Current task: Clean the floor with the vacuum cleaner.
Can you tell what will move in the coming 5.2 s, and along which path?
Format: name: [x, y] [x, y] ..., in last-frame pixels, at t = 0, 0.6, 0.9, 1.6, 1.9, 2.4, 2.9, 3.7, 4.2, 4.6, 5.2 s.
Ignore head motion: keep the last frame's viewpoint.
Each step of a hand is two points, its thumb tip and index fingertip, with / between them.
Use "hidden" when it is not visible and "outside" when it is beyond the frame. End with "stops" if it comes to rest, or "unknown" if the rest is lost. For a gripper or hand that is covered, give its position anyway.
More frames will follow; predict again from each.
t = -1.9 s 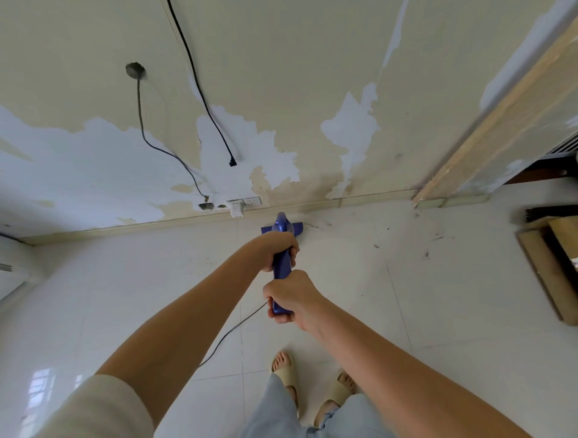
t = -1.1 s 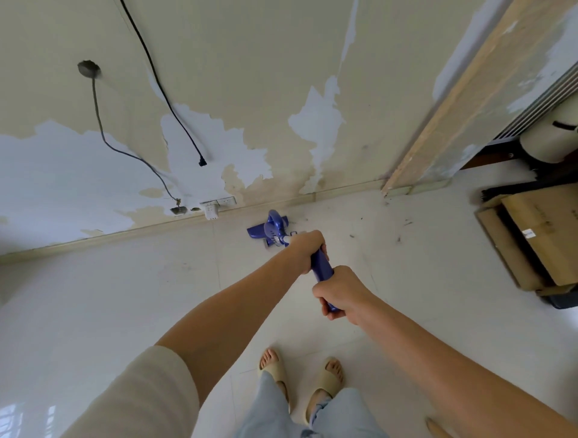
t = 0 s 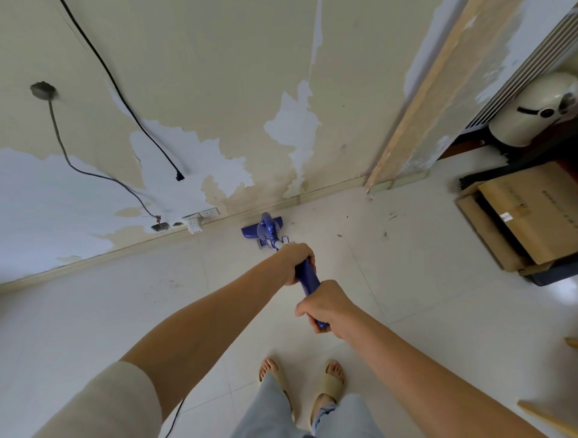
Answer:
blue corded stick vacuum cleaner: [305, 272] [305, 255] [308, 282] [305, 257] [297, 255] [390, 280] [404, 269] [390, 233] [382, 228] [373, 229] [348, 226]
left hand: [311, 264]/[311, 261] [310, 249]/[311, 246] [310, 274]/[311, 270] [308, 250]/[308, 246] [305, 250]/[304, 248] [391, 270]/[392, 268] [409, 258]/[408, 256] [391, 225]/[391, 223] [382, 223]/[384, 220] [368, 222]/[370, 218] [346, 221]/[348, 218]
right hand: [298, 312]/[304, 299] [301, 288]/[302, 281] [304, 319]/[305, 310] [303, 289]/[302, 283] [288, 288]/[292, 281] [398, 315]/[395, 306] [414, 302]/[403, 295] [401, 262]/[397, 256] [393, 258]/[386, 254] [384, 259]/[379, 253] [357, 255]/[355, 249]

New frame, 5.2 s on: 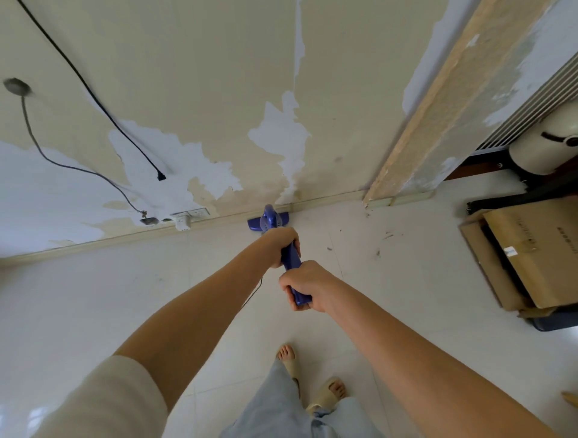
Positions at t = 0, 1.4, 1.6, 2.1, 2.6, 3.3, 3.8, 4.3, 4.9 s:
blue corded stick vacuum cleaner: [289, 256] [359, 284] [402, 297] [436, 298] [414, 256] [381, 241] [384, 224] [441, 252] [446, 259]
left hand: [295, 248]/[297, 246] [358, 269]/[358, 268] [398, 282]/[399, 280] [437, 284]/[438, 282] [412, 250]/[415, 246] [385, 232]/[386, 228] [384, 219]/[386, 214] [434, 245]/[440, 242] [446, 251]/[449, 248]
right hand: [286, 291]/[284, 284] [364, 319]/[363, 313] [413, 337]/[412, 329] [445, 336]/[437, 325] [421, 287]/[417, 280] [384, 267]/[378, 259] [387, 250]/[385, 246] [450, 280]/[445, 273] [453, 289]/[448, 281]

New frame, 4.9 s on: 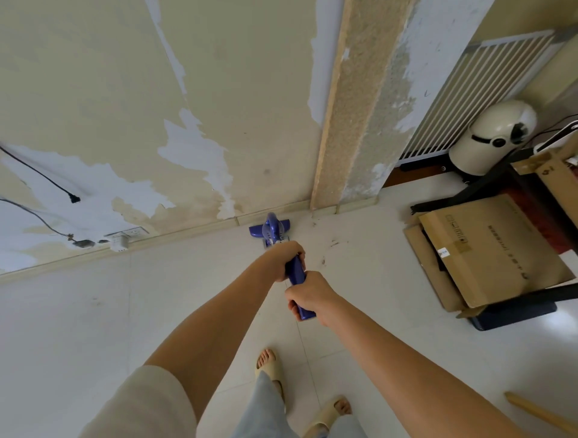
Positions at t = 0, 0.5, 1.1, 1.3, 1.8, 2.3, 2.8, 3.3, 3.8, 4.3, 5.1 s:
blue corded stick vacuum cleaner: [294, 268] [297, 234] [302, 232] [307, 237] [303, 253] [297, 221] [294, 226] [322, 245] [390, 270] [383, 256] [356, 226]
left hand: [304, 259]/[302, 256] [306, 229]/[302, 225] [308, 226]/[306, 221] [312, 231]/[312, 227] [316, 245]/[312, 242] [305, 217]/[303, 212] [302, 221]/[300, 217] [328, 237]/[326, 232] [397, 262]/[397, 257] [388, 249]/[388, 243] [360, 221]/[360, 217]
right hand: [291, 299]/[289, 291] [292, 260]/[290, 255] [296, 255]/[295, 250] [304, 263]/[303, 258] [298, 283]/[298, 279] [295, 246]/[293, 242] [289, 250]/[289, 245] [325, 271]/[321, 263] [394, 301]/[386, 293] [390, 284]/[380, 275] [360, 251]/[353, 244]

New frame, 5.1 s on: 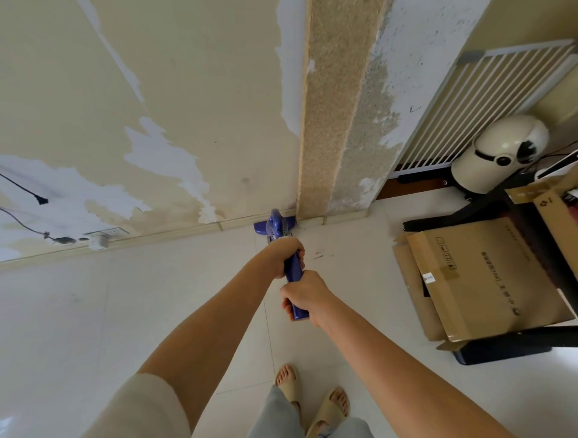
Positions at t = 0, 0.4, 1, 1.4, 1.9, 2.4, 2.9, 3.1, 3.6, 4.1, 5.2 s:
blue corded stick vacuum cleaner: [293, 266] [282, 260] [309, 292] [318, 293] [299, 280] [353, 302] [368, 292] [365, 291] [383, 277] [406, 279] [482, 274]
left hand: [302, 258]/[301, 254] [295, 251]/[293, 248] [313, 278]/[315, 274] [325, 282]/[324, 279] [308, 268]/[306, 266] [353, 289]/[354, 286] [375, 282]/[374, 280] [369, 282]/[371, 278] [384, 267]/[385, 265] [407, 270]/[410, 266] [479, 266]/[483, 262]
right hand: [287, 298]/[285, 288] [275, 291]/[273, 281] [308, 325]/[305, 314] [318, 330]/[314, 323] [296, 313]/[295, 305] [356, 338]/[351, 328] [366, 324]/[362, 314] [365, 325]/[361, 315] [387, 311]/[383, 305] [415, 311]/[409, 302] [493, 306]/[482, 293]

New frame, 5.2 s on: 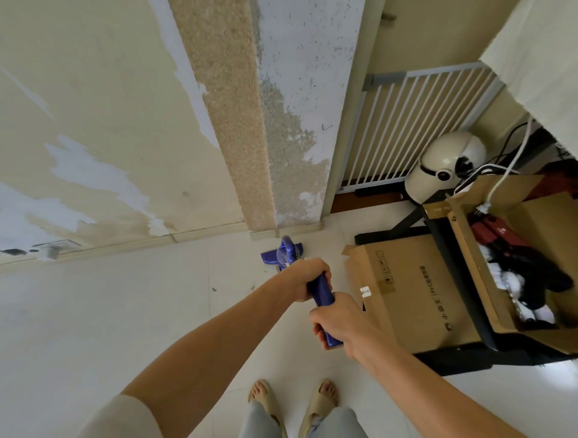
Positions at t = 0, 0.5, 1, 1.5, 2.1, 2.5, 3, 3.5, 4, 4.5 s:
blue corded stick vacuum cleaner: [319, 288] [339, 265] [334, 257] [335, 276] [348, 272] [379, 241] [368, 242] [361, 230] [374, 264] [375, 253]
left hand: [327, 280]/[326, 276] [346, 261]/[342, 256] [341, 253]/[339, 248] [341, 271]/[340, 265] [359, 264]/[356, 260] [386, 236]/[380, 233] [374, 236]/[373, 233] [367, 228]/[365, 224] [378, 257]/[378, 253] [381, 246]/[378, 244]
right hand: [312, 320]/[313, 307] [334, 293]/[333, 284] [332, 285]/[329, 276] [330, 304]/[329, 295] [339, 299]/[339, 292] [378, 265]/[375, 258] [369, 266]/[363, 258] [361, 253]/[358, 245] [380, 293]/[371, 283] [378, 281]/[370, 272]

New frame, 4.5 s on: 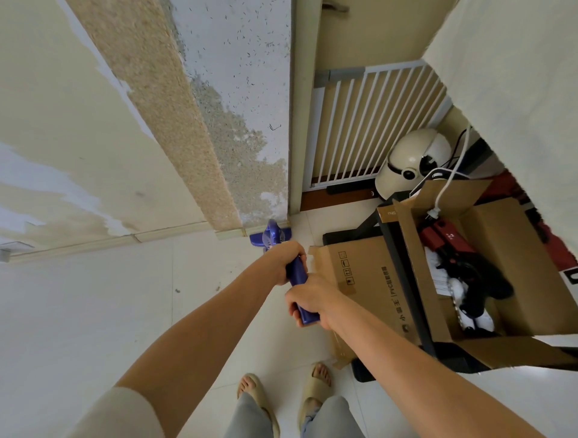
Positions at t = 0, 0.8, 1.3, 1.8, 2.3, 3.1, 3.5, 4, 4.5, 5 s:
blue corded stick vacuum cleaner: [295, 270] [292, 264] [216, 280] [181, 285] [160, 292] [143, 290] [67, 306] [66, 286] [52, 282] [48, 282]
left hand: [307, 261]/[305, 258] [304, 252]/[301, 250] [230, 267]/[228, 263] [203, 272]/[198, 271] [182, 276]/[177, 275] [165, 277]/[160, 274] [106, 289]/[98, 288] [97, 275]/[91, 273] [85, 270]/[78, 267] [83, 271]/[78, 269]
right hand: [288, 304]/[285, 292] [281, 295]/[280, 287] [203, 316]/[200, 306] [161, 323]/[162, 310] [141, 331]/[138, 322] [122, 328]/[120, 316] [30, 350]/[20, 343] [32, 325]/[30, 318] [16, 320]/[19, 308] [2, 319]/[11, 311]

